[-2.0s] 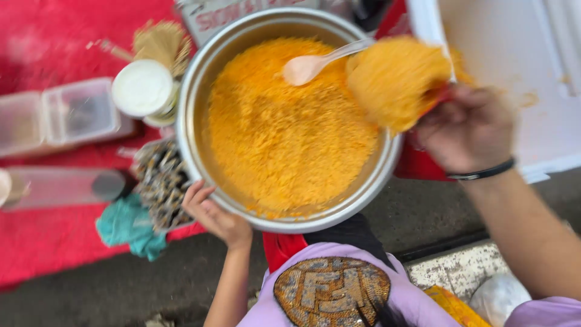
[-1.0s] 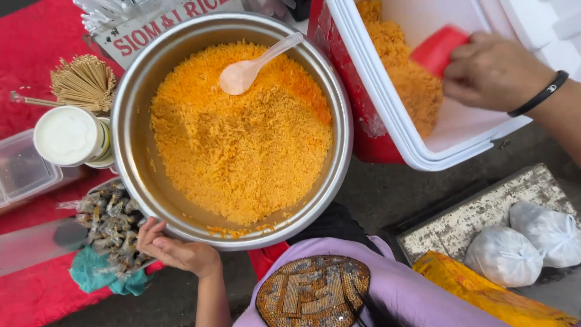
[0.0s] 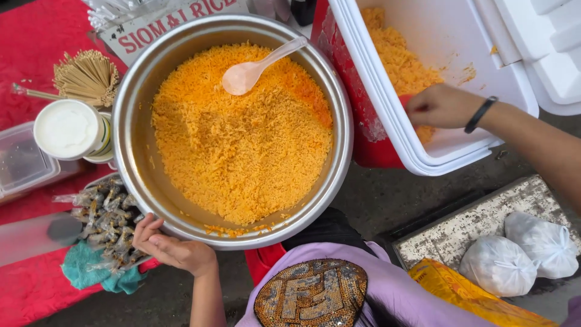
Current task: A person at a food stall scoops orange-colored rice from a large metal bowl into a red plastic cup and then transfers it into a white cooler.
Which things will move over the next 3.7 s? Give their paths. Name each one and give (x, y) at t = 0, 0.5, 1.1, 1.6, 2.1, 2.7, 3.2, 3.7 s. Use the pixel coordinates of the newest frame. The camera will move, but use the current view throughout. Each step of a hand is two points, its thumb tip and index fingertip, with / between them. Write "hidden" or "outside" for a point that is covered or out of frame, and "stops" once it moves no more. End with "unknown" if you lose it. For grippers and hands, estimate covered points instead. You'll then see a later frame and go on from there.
red plastic cup: (408, 105) (433, 89) (447, 48) (280, 127) (274, 183) (264, 152) outside (472, 39)
right hand: (409, 117)/(415, 127) (452, 77)/(508, 58) (457, 77)/(465, 86) (295, 149)/(310, 145) (287, 186)/(293, 189) (284, 147)/(298, 152) (509, 47)/(518, 71) (452, 87)/(466, 98)

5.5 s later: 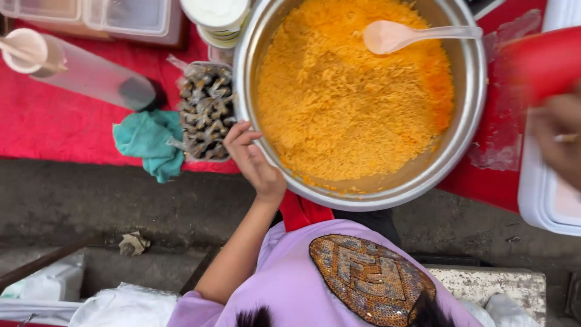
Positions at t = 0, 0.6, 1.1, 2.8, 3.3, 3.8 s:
red plastic cup: hidden (296, 130) (332, 124) hidden hidden (420, 54)

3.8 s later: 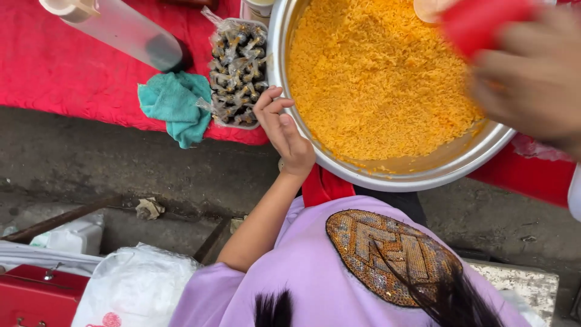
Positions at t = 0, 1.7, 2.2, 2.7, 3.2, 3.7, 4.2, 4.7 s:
red plastic cup: (481, 25) outside outside outside outside outside outside outside
left hand: (281, 118)/(294, 106) (290, 123)/(298, 112) (290, 118)/(294, 111) (284, 123)/(290, 117) (292, 109)/(296, 103) (292, 112)/(298, 106) (289, 110)/(297, 102) (277, 118)/(292, 104)
right hand: (436, 64)/(457, 71) outside outside outside outside outside (575, 104)/outside outside/(393, 6)

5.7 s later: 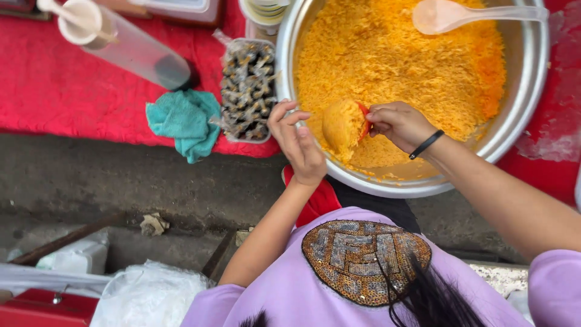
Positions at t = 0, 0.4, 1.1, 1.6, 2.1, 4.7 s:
red plastic cup: (354, 123) (471, 90) outside outside outside (461, 101)
left hand: (300, 130)/(309, 121) (301, 132)/(306, 121) (313, 131)/(311, 125) (315, 131)/(314, 124) (309, 131)/(312, 121) (348, 231)/(372, 167)
right hand: (369, 116)/(382, 127) (509, 100)/(508, 123) outside outside outside (465, 136)/(460, 143)

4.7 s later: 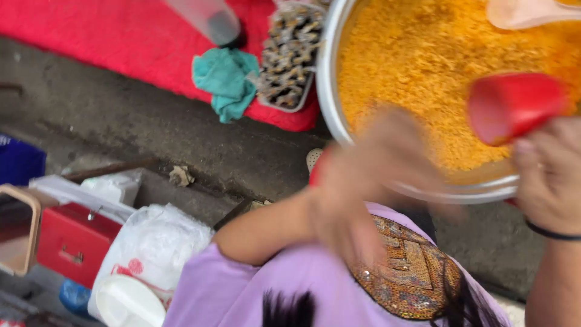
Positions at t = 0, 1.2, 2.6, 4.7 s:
red plastic cup: (515, 107) (386, 125) outside outside
left hand: (340, 196)/(386, 144) (336, 130)/(346, 100) (356, 121)/(355, 91) (387, 114)/(375, 115)
right hand: (508, 147)/(500, 154) (389, 136)/(391, 144) outside outside

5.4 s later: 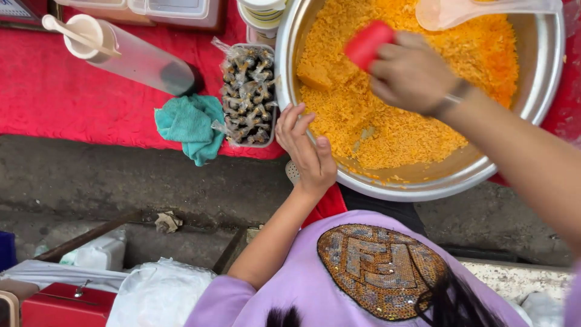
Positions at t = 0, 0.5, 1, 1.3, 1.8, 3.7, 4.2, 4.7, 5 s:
red plastic cup: (369, 45) (319, 81) (363, 130) (458, 97) outside outside outside (546, 82) (441, 71)
left hand: (320, 138)/(317, 116) (320, 139)/(320, 118) (323, 139)/(323, 117) (326, 136)/(324, 114) (336, 134)/(332, 119) (335, 131)/(333, 117) (335, 133)/(334, 119) (396, 147)/(382, 131) (439, 122)/(429, 121)
right hand: (372, 76)/(391, 81) (321, 107)/(330, 107) (378, 119)/(385, 130) (492, 100)/(500, 118) outside outside outside unknown

